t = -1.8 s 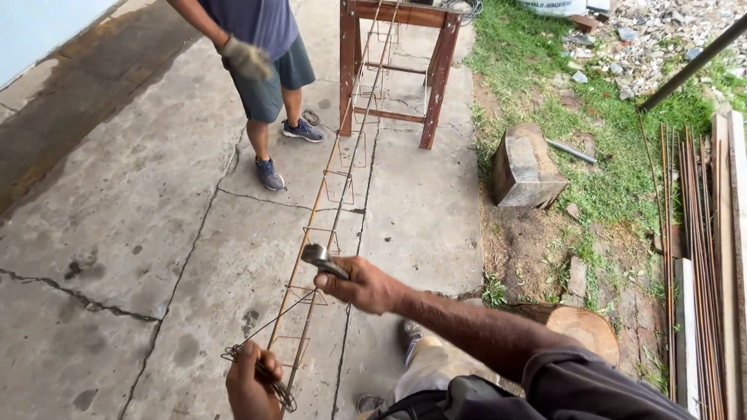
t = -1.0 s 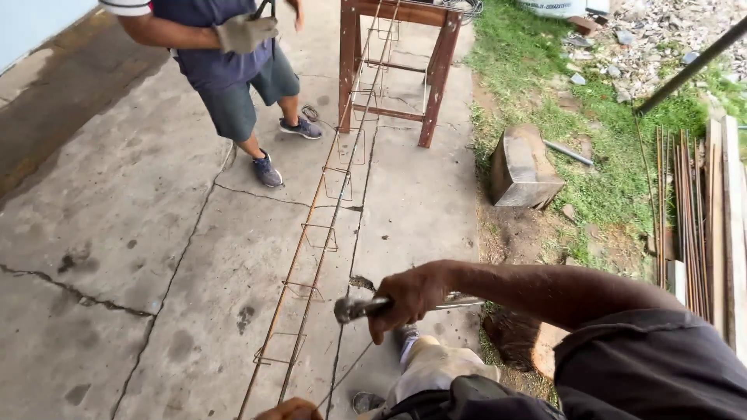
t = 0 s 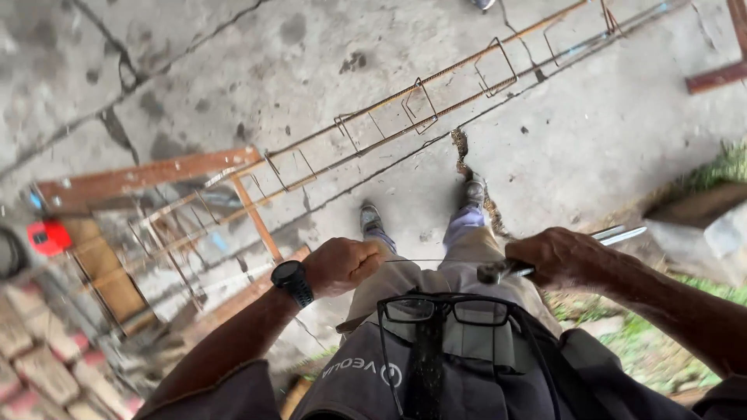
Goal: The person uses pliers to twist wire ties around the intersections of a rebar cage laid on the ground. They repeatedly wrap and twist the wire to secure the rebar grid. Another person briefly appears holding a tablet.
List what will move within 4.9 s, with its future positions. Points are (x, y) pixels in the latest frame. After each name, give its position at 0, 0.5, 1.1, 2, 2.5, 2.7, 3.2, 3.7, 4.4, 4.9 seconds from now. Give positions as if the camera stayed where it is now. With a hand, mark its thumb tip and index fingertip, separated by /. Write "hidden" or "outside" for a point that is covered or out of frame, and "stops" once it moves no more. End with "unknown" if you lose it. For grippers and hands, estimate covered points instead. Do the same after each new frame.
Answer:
long-handled steel pliers: (554, 257) (572, 213) (535, 156) (487, 107) (461, 113) (462, 113) (460, 100) (449, 97) (467, 118) (465, 124)
bundle of tie wire: (368, 264) (408, 285) (408, 213) (424, 169) (434, 149) (433, 145) (436, 140) (437, 141) (409, 154) (408, 156)
left hand: (380, 256)/(363, 268) (429, 274)/(409, 280) (463, 204)/(467, 204) (430, 163)/(429, 152) (440, 132)/(441, 121) (441, 126)/(441, 116) (442, 121)/(444, 124) (440, 125)/(441, 127) (447, 114)/(445, 122) (448, 123)/(443, 131)
right hand: (524, 268)/(525, 265) (553, 248)/(544, 233) (521, 180)/(518, 176) (462, 105)/(459, 100) (440, 114)/(437, 111) (441, 114)/(438, 111) (439, 94)/(435, 98) (429, 95)/(428, 95) (447, 129)/(445, 125) (448, 127)/(451, 122)

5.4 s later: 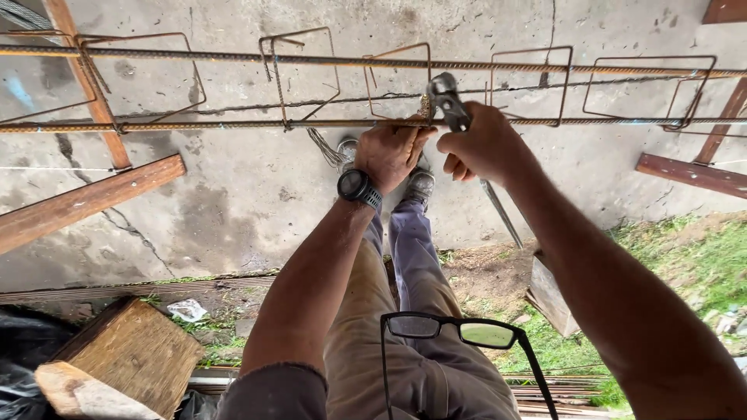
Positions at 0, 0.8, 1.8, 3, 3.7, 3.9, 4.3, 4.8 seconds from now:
long-handled steel pliers: (469, 149) (464, 134) (462, 143) (454, 139) (513, 180) (484, 251) (466, 236) (448, 223)
bundle of tie wire: (348, 156) (413, 149) (357, 151) (412, 175) (413, 187) (412, 185) (409, 185) (406, 185)
left hand: (434, 132)/(425, 122) (443, 131)/(432, 122) (437, 123)/(433, 127) (431, 161)/(431, 146) (435, 169)/(436, 157) (439, 162)/(441, 163) (435, 164)/(434, 162) (437, 164)/(435, 161)
right hand: (442, 149)/(448, 136) (447, 120)/(448, 123) (455, 107)/(438, 113) (420, 119)/(434, 118) (479, 202)/(476, 193) (477, 264)/(469, 263) (463, 251)/(456, 220) (442, 239)/(433, 231)

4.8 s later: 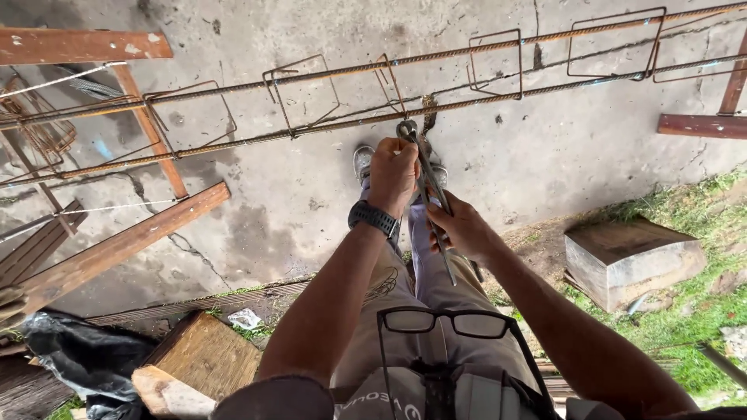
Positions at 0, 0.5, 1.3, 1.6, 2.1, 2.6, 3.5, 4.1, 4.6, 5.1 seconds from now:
long-handled steel pliers: (434, 196) (422, 186) (427, 194) (421, 181) (421, 192) (416, 179) (403, 196) (409, 202) (417, 198) (459, 228)
bundle of tie wire: (394, 169) (406, 182) hidden hidden hidden hidden hidden hidden hidden hidden
left hand: (416, 149)/(416, 147) (448, 152)/(424, 161) (433, 131)/(431, 151) (466, 170)/(431, 175) (451, 177)/(426, 190) (466, 177)/(431, 182) (440, 196)/(422, 205) (435, 196)/(419, 217) (442, 196)/(429, 203) (454, 214)/(448, 232)
right hand: (430, 208)/(425, 205) (419, 205)/(417, 212) (422, 241)/(422, 245) (407, 244)/(416, 243) (422, 253)/(419, 252) (429, 224)/(428, 216) (381, 253)/(384, 257) (398, 270)/(407, 270) (413, 242)/(431, 246) (450, 268)/(442, 282)

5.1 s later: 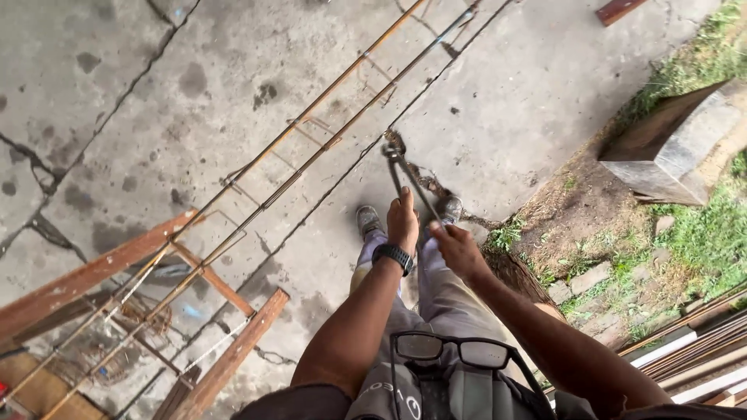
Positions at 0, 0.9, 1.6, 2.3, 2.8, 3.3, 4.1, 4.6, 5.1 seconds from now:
long-handled steel pliers: (414, 196) (615, 222) (613, 171) (515, 75) (481, 62) (456, 82) (431, 82) stops
bundle of tie wire: hidden (446, 147) (441, 185) (463, 166) (478, 153) (462, 163) (408, 123) (404, 111) (403, 108)
left hand: (404, 188)/(416, 207) (451, 134)/(444, 164) (450, 167)/(455, 187) (460, 145)/(472, 139) (470, 133)/(481, 122) (453, 147)/(457, 140) (402, 109)/(394, 98) (402, 93)/(394, 81) (404, 88)/(402, 84)
right hand: (423, 229)/(430, 246) (621, 285)/(621, 293) (646, 143)/(625, 149) (478, 54)/(472, 60) (445, 51)/(449, 60) (420, 77)/(424, 83) (399, 82)/(399, 75) stops

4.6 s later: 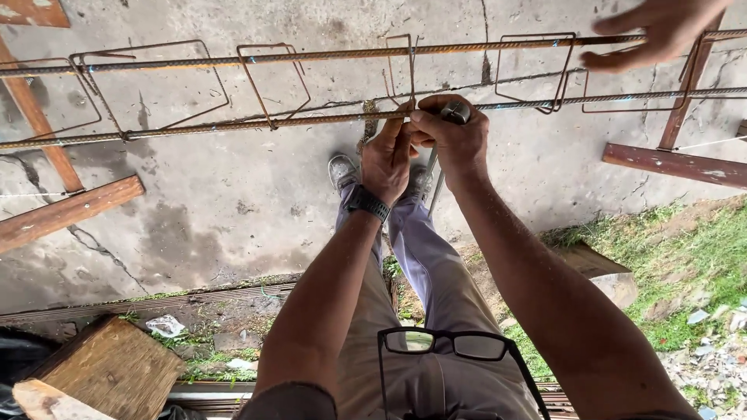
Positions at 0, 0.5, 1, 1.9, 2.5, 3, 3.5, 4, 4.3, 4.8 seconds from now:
long-handled steel pliers: (446, 152) (442, 152) (447, 150) (450, 149) (444, 147) (481, 171) (443, 160) (430, 155) (427, 164) (424, 167)
bundle of tie wire: (393, 149) (395, 144) (396, 145) (333, 163) (314, 190) (310, 183) (306, 187) (307, 181) (293, 186) (297, 193)
left hand: (406, 128)/(409, 105) (414, 125)/(415, 115) (411, 125)/(415, 109) (410, 118)/(407, 121) (420, 121)/(405, 114) (422, 120)/(407, 117) (418, 116)/(400, 115) (413, 120)/(400, 124) stops
right hand: (412, 115)/(420, 106) (409, 113)/(415, 107) (411, 113)/(420, 106) (419, 111)/(416, 114) (420, 126)/(418, 125) (432, 136)/(429, 119) (420, 111)/(422, 112) (425, 103)/(424, 99) (429, 110)/(421, 93) (441, 84)/(426, 97)

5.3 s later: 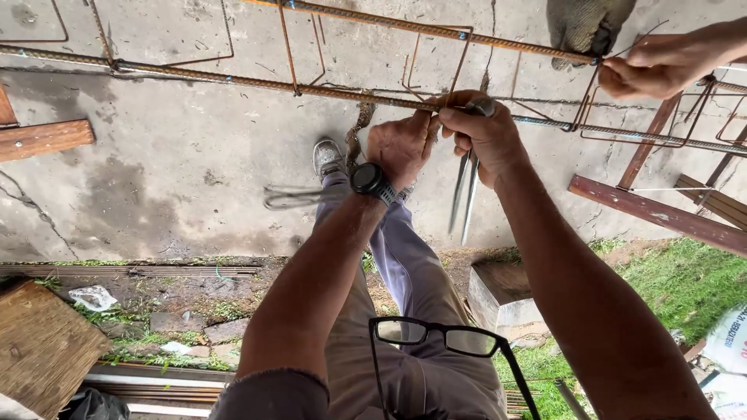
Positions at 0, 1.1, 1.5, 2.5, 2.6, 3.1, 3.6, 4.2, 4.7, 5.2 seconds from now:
long-handled steel pliers: (472, 161) (458, 161) (468, 172) (454, 242) (451, 237) (449, 219) (437, 203) (447, 234) (419, 200) (417, 182)
bundle of tie wire: (321, 194) (334, 225) (413, 194) (395, 211) (394, 215) (394, 226) (402, 235) hidden hidden hidden
left hand: (441, 118)/(436, 102) (435, 133)/(427, 128) (434, 149)/(445, 126) (427, 142)/(430, 137) (424, 144)/(426, 137) (428, 151)/(430, 141) (480, 169)/(441, 167) (491, 160)/(463, 183) (487, 94)/(458, 96) (471, 85)/(447, 114)
right hand: (442, 110)/(443, 101) (426, 118)/(429, 112) (433, 112)/(439, 111) (446, 257)/(440, 250) (441, 252)/(435, 238) (441, 230)/(432, 219) (425, 220)/(423, 227) (424, 290)/(411, 277) (417, 254)/(420, 249) (427, 232)/(436, 217)

